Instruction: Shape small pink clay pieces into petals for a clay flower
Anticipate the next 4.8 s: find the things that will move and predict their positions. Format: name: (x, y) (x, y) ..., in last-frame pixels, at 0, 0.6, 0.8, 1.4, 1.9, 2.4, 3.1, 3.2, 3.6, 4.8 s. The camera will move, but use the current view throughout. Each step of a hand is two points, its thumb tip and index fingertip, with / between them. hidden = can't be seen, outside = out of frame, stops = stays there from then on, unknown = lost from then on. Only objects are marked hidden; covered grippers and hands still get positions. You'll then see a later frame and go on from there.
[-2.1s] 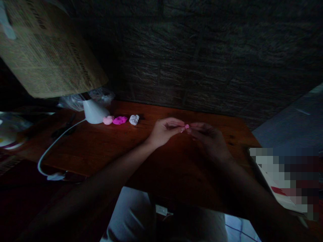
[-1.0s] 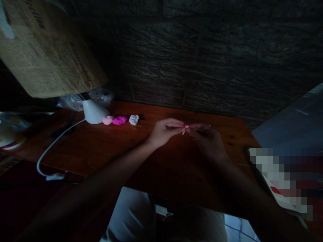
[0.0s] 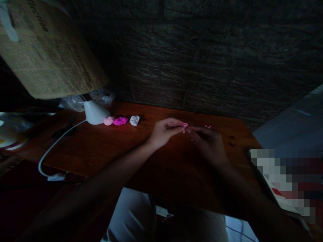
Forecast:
right hand: (187, 130)/(185, 130) (185, 133)/(180, 126) (182, 134)/(179, 126) (187, 129)/(188, 128) (188, 131)/(187, 129) (189, 133)/(187, 131) stops

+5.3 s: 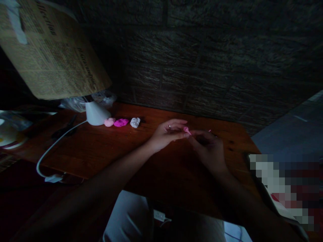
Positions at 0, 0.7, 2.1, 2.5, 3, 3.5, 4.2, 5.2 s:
small pink clay petal: (186, 130) (185, 127) (185, 129) (185, 129) (183, 129) (185, 130) (187, 130) (190, 135)
left hand: (189, 136)/(188, 123) (186, 132)/(184, 122) (190, 136)/(187, 131) (191, 137)/(187, 131) (187, 134)/(184, 130) (188, 135)/(186, 123) (190, 136)/(188, 123) (187, 140)/(189, 126)
right hand: (187, 136)/(187, 134) (187, 135)/(185, 134) (186, 136)/(185, 134) (185, 137)/(185, 134) (221, 119)/(219, 122) (207, 126)/(205, 129) (188, 140)/(183, 140) (187, 140)/(185, 135)

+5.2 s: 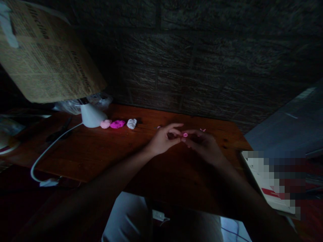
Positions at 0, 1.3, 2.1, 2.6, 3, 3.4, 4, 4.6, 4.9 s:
small pink clay petal: (185, 135) hidden (191, 139) hidden hidden hidden (184, 143) stops
pink clay lump: (158, 127) (158, 127) (160, 128) (163, 128) (166, 130) (164, 131) stops
left hand: (183, 140)/(184, 126) (181, 139)/(183, 136) (167, 129)/(166, 131) (162, 130)/(167, 131) (165, 133)/(169, 132) (168, 135)/(170, 129) (181, 143)/(183, 142) (181, 143)/(182, 143) (181, 147)/(183, 144)
right hand: (182, 140)/(181, 135) (190, 140)/(187, 140) (204, 128)/(201, 132) (190, 140)/(186, 137) (194, 140)/(188, 136) (195, 138)/(190, 136) (184, 137)/(181, 136) (186, 143)/(183, 136) (185, 147)/(179, 144)

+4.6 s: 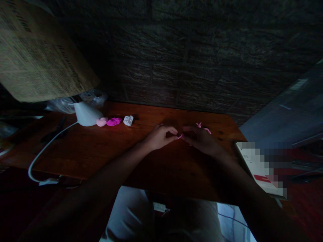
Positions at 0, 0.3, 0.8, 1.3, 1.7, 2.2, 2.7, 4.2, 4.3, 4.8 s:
small pink clay petal: (180, 136) (182, 138) (182, 137) (181, 138) (181, 135) (183, 132) (192, 127) (192, 126) (192, 128) (190, 130)
left hand: (178, 137)/(179, 137) (178, 141)/(180, 138) (179, 140)/(180, 140) (180, 140)/(181, 139) (179, 137)/(181, 137) (180, 134)/(183, 134) (192, 130)/(193, 130) (191, 129)/(193, 129) (191, 130)/(193, 130) (187, 129)/(192, 129)
right hand: (183, 137)/(179, 131) (182, 141)/(176, 138) (182, 140)/(178, 138) (184, 139)/(179, 138) (185, 137)/(180, 128) (191, 125)/(192, 119) (213, 114)/(209, 116) (210, 115)/(205, 118) stops

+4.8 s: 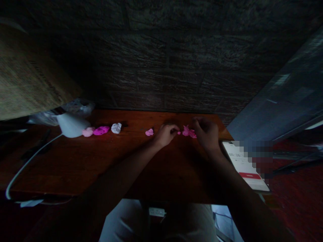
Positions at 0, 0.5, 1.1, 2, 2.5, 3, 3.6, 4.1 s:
right hand: (193, 119)/(190, 121) (193, 119)/(190, 121) (192, 119)/(190, 121) (194, 119)/(192, 121) (195, 118)/(193, 121) (198, 117)/(195, 120) (181, 129)/(180, 125) (185, 127)/(184, 125)

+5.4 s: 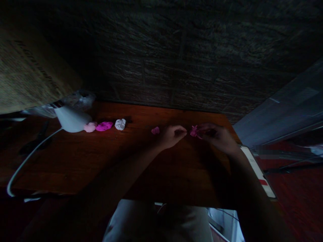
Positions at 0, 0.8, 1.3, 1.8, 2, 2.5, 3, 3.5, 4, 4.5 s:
left hand: (186, 134)/(187, 134) (184, 130)/(186, 130) (180, 128)/(182, 127) (179, 128)/(182, 129) (179, 128)/(182, 129) (179, 129)/(182, 129) (179, 128)/(182, 129) (179, 128)/(182, 129) (179, 127)/(182, 128) (165, 130)/(159, 123)
right hand: (198, 134)/(195, 129) (208, 125)/(205, 124) (198, 132)/(195, 130) (197, 134)/(194, 133) (200, 132)/(197, 131) (201, 129)/(199, 127) (203, 132)/(196, 129) (202, 132)/(196, 128) (205, 129)/(199, 127) (207, 126)/(203, 124)

